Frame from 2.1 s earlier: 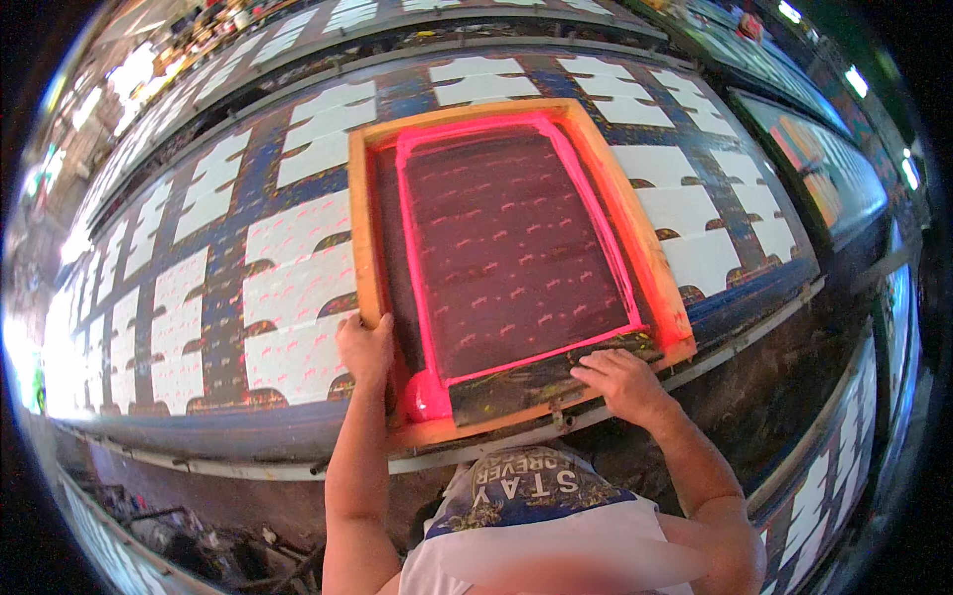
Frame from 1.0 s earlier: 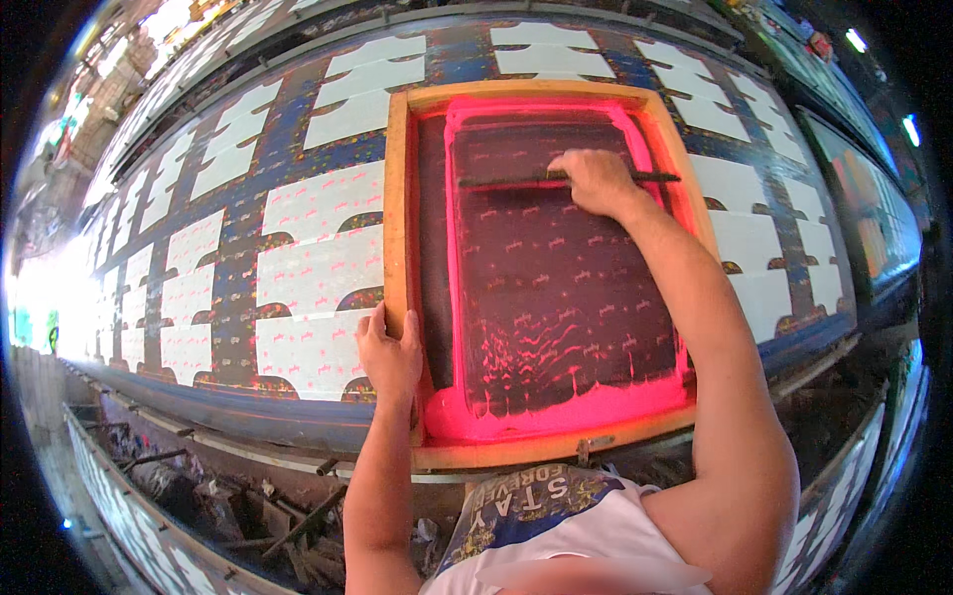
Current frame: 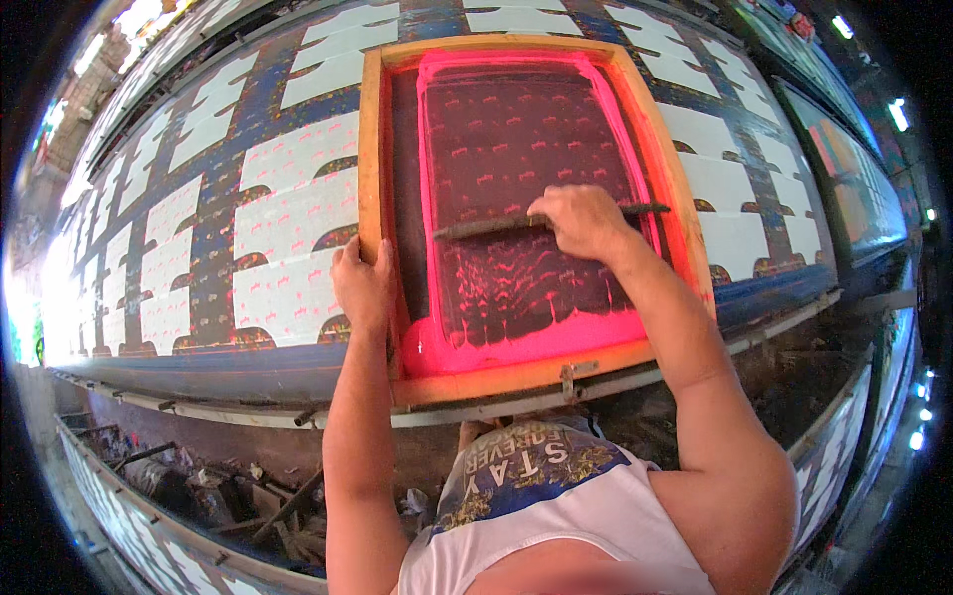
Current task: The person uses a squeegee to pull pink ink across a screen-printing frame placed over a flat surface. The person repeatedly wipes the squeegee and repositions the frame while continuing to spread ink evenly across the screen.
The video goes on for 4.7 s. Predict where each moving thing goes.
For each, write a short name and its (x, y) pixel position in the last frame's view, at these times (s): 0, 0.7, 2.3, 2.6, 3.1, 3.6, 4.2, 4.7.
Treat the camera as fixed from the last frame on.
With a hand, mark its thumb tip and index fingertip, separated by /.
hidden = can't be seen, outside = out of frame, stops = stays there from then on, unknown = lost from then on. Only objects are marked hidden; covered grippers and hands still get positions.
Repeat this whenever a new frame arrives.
wooden screen-printing frame: (529, 205) (532, 202) (530, 204) (536, 203) (533, 191) (541, 188) (543, 187) (627, 176)
dark paint-stained squeegee: (552, 219) (569, 304) (554, 223) (563, 318) (563, 356) (547, 355) (557, 361) (642, 330)
left hand: (382, 242)/(356, 237) (384, 241)/(357, 233) (383, 243)/(357, 239) (386, 237)/(359, 233) (372, 237)/(339, 242) (363, 240)/(338, 265) (364, 265)/(348, 272) (441, 239)/(430, 240)
right hand: (558, 220)/(537, 212) (579, 317)/(561, 302) (562, 224)/(544, 217) (571, 322)/(554, 309) (588, 348)/(586, 317) (661, 227)/(676, 195) (675, 212)/(677, 183) (725, 198)/(726, 173)

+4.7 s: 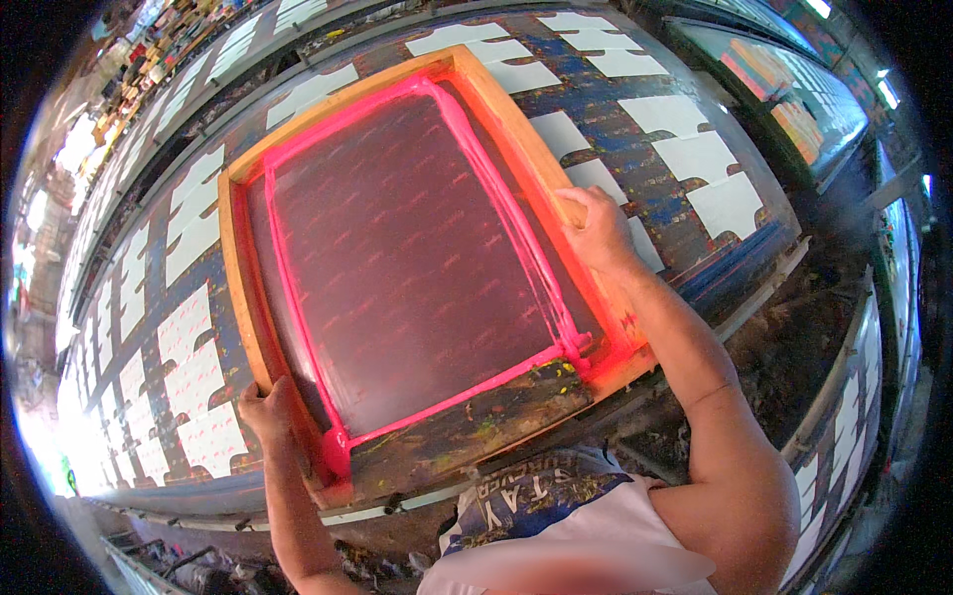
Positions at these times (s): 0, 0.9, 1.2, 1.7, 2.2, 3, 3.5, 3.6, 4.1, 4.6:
wooden screen-printing frame: (417, 265) (543, 209) (537, 215) (536, 220) (536, 227) (533, 224) (533, 228) (536, 231) stops
dark paint-stained squeegee: (474, 428) (612, 366) (604, 366) (617, 354) (620, 335) (493, 119) (510, 149) (525, 170) (603, 324) (599, 308)
left hand: (282, 382)/(278, 382) (409, 334)/(388, 343) (420, 331)/(396, 342) (433, 314)/(405, 318) (436, 306)/(400, 298) (425, 332)/(392, 325) (420, 330)/(388, 324) (420, 326)/(388, 322) (421, 308)/(386, 303) (420, 312)/(386, 307)
right hand: (570, 222)/(559, 192) (672, 202)/(668, 173) (671, 209)/(669, 179) (662, 346)/(642, 334) (634, 335)/(615, 329) (501, 119)/(479, 116) (516, 147)/(498, 145) (533, 167)/(516, 167) (611, 321)/(595, 315) (613, 310)/(598, 307)

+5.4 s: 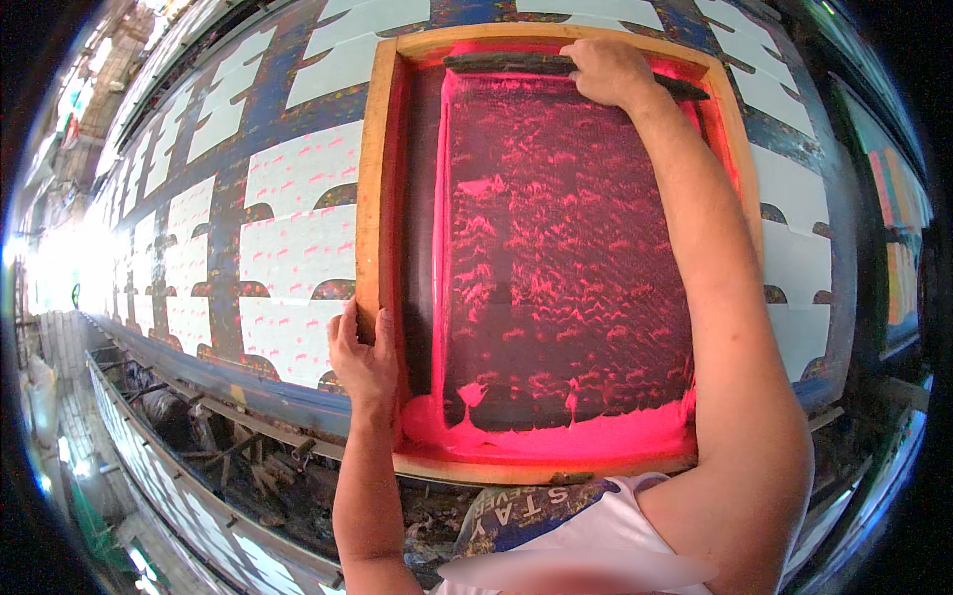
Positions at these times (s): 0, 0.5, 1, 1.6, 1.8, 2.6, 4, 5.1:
wooden screen-printing frame: (560, 238) (572, 258) (578, 270) (574, 234) (593, 262) (605, 259) (787, 265) (775, 276)
dark paint-stained squeegee: (578, 68) (599, 248) (578, 419) (543, 393) (558, 431) (566, 447) (757, 414) (773, 388)
left hand: (382, 313)/(357, 296) (389, 297)/(361, 282) (397, 283)/(369, 271) (382, 286)/(353, 289) (377, 287)/(350, 291) (372, 299)/(358, 301) (645, 305)/(614, 311) (670, 281)/(640, 263)
right hand: (577, 75)/(565, 62) (604, 250)/(588, 240) (579, 426)/(569, 408) (662, 423)/(670, 402) (719, 344)/(743, 314) (745, 313)/(762, 277) (837, 308)/(852, 284) (787, 392)/(779, 380)

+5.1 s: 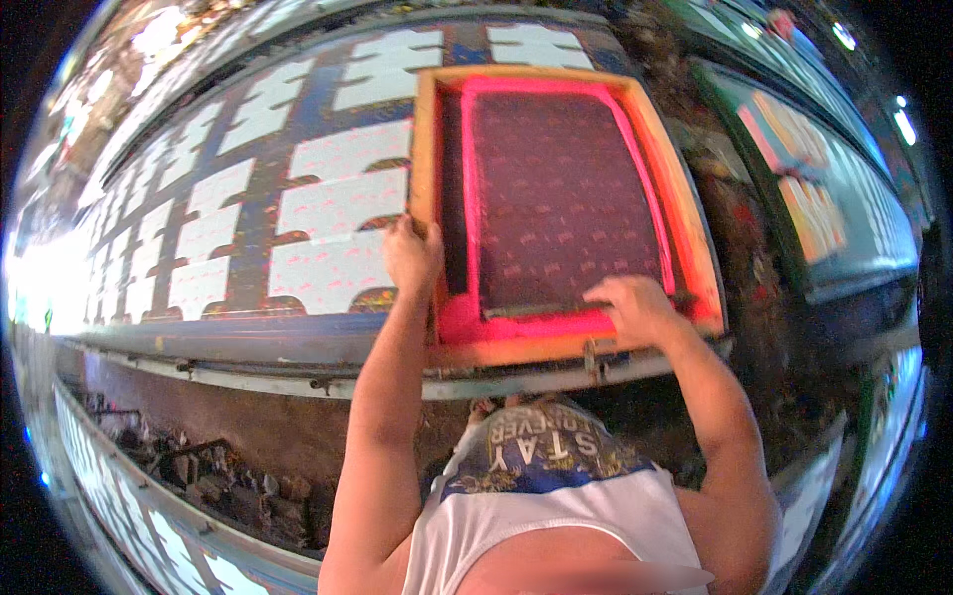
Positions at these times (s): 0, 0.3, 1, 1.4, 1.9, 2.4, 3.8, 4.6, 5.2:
wooden screen-printing frame: (558, 205) (558, 211) (552, 203) (547, 200) (555, 209) (561, 208) (555, 211) (566, 208) (583, 205)
dark paint-stained squeegee: (587, 308) (597, 318) (557, 137) (545, 106) (569, 211) (583, 318) (564, 154) (586, 330) (575, 343)
left hand: (432, 224)/(408, 218) (435, 224)/(409, 215) (426, 234)/(399, 225) (421, 241)/(396, 233) (424, 231)/(398, 222) (428, 228)/(402, 216) (423, 238)/(397, 232) (423, 223)/(396, 218) (406, 228)/(379, 245)
right hand: (610, 310)/(592, 298) (610, 322)/(593, 308) (569, 140)/(549, 131) (552, 110)/(537, 105) (583, 212)/(564, 204) (591, 324)/(579, 309) (575, 156)/(559, 151) (581, 348)/(581, 318) (685, 269)/(695, 232)

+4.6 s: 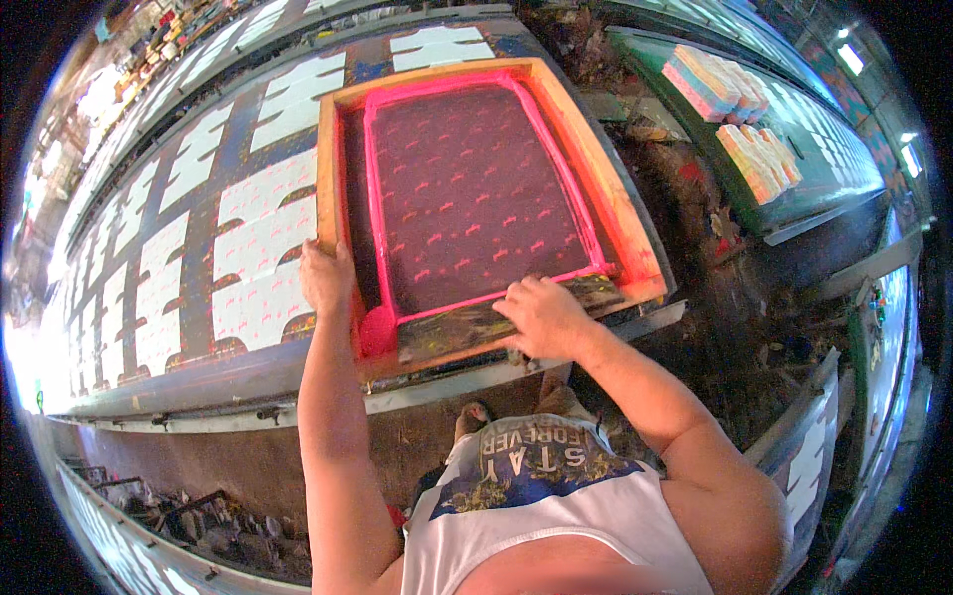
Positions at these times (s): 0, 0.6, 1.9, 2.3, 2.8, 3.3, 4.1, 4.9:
wooden screen-printing frame: (476, 201) (491, 194) (602, 198) (737, 225) (811, 294) (837, 388) (806, 472) (807, 476)
dark paint-stained squeegee: (509, 317) (504, 332) (590, 328) (710, 312) (776, 306) (817, 336) (797, 401) (800, 405)
left hand: (339, 244)/(316, 244) (325, 251)/(306, 272) (450, 168)/(417, 163) (664, 126)/(637, 109) (790, 180)/(781, 164) (850, 291)/(849, 285) (829, 408)/(832, 409) (830, 409)/(831, 409)
right hand: (507, 337)/(502, 306) (611, 235)/(616, 195) (717, 206)/(713, 186) (802, 265)/(800, 252) (839, 365)/(840, 367) (834, 441)/(828, 461) (782, 517)/(764, 534) (772, 526)/(752, 539)

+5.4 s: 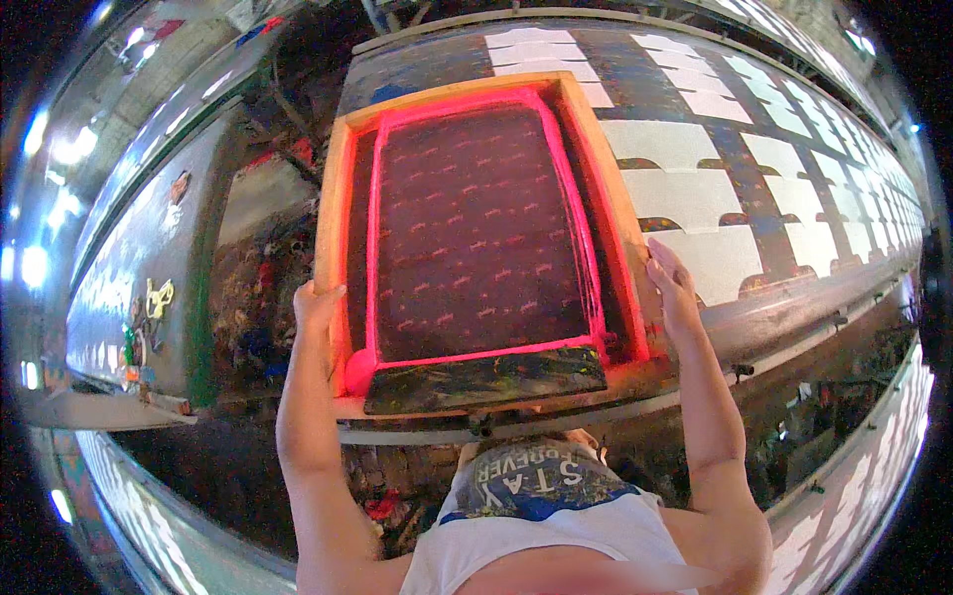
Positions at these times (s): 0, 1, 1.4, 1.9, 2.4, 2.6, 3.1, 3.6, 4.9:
wooden screen-printing frame: (479, 235) (476, 236) (473, 236) (460, 233) (455, 234) (459, 236) (463, 244) (460, 234) (469, 240)
dark paint-stained squeegee: (485, 379) (491, 327) (583, 150) (543, 129) (456, 149) (479, 201) (496, 358) (469, 163) (485, 346)
left hand: (344, 287)/(332, 285) (349, 275)/(328, 260) (349, 285)/(324, 267) (346, 290)/(318, 271) (344, 276)/(323, 267) (345, 269)/(325, 260) (344, 272)/(325, 257) (339, 279)/(317, 266) (343, 262)/(326, 266)
right hand: (646, 260)/(647, 238) (498, 334)/(494, 317) (580, 153)/(591, 153) (529, 128)/(538, 123) (457, 152)/(443, 148) (490, 205)/(469, 198) (509, 364)/(488, 353) (466, 178)/(466, 169) (495, 351)/(472, 340)

